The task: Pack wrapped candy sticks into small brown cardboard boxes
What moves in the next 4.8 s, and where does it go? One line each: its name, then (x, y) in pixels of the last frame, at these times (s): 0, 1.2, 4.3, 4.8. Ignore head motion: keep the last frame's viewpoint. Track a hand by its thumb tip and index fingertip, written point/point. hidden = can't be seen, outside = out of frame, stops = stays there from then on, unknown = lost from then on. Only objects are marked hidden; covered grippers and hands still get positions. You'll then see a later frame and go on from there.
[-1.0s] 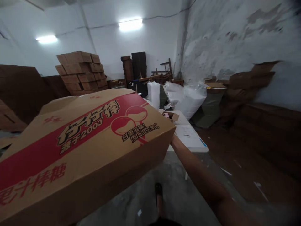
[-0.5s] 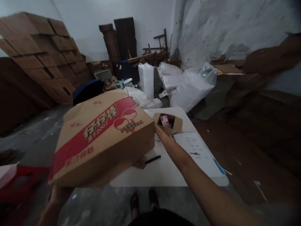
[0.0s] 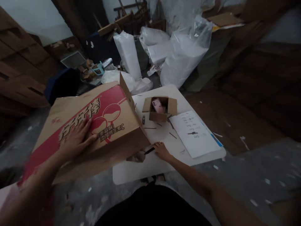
large cardboard carton with red print: (89, 135) (102, 132) (80, 147) (76, 151)
black utility knife: (150, 151) (158, 140) (101, 186) (136, 153)
left hand: (87, 135)/(84, 121) (105, 128)/(102, 114) (105, 151)/(112, 123) (103, 151)/(112, 123)
right hand: (156, 153)/(152, 147) (157, 143)/(154, 140) (114, 182)/(117, 180) (141, 150)/(148, 143)

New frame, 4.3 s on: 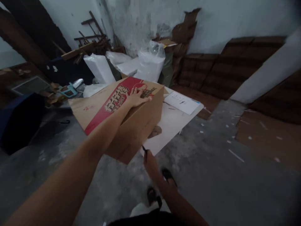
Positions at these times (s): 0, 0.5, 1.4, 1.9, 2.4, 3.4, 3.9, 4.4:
large cardboard carton with red print: (122, 116) (126, 112) (136, 104) (129, 110) (134, 108) (80, 213) outside hidden
black utility knife: (145, 151) (162, 111) (165, 110) (163, 115) (149, 134) outside outside hidden
left hand: (152, 98)/(144, 89) (153, 96)/(144, 88) (153, 97)/(147, 88) (160, 102)/(147, 88) (164, 98)/(149, 86) outside unknown
right hand: (152, 149)/(151, 149) (162, 113)/(163, 109) (165, 108)/(166, 112) (161, 115)/(162, 115) (166, 125)/(165, 125) outside outside unknown

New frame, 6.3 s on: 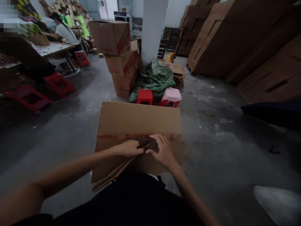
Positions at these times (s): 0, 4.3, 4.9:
large cardboard carton with red print: (137, 141) (158, 121) (181, 128)
right hand: (144, 152)/(148, 140) (166, 117)/(162, 116) (185, 120)/(182, 122)

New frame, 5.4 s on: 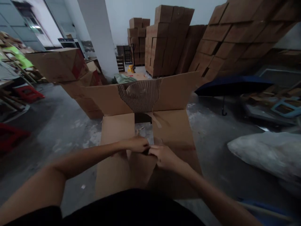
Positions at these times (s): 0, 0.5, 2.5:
large cardboard carton with red print: (143, 138) (132, 145) (118, 164)
left hand: (149, 149)/(146, 151) (131, 147)/(130, 148) (103, 139)/(105, 128)
right hand: (154, 161)/(148, 158) (129, 143)/(137, 147) (102, 172)/(110, 165)

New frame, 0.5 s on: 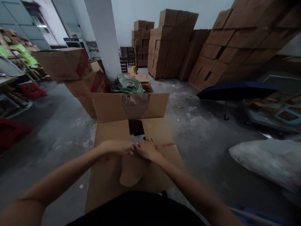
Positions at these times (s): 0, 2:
large cardboard carton with red print: (134, 148) (119, 166)
left hand: (134, 150)/(132, 151) (105, 140)/(107, 129)
right hand: (131, 145)/(139, 149) (103, 174)/(111, 168)

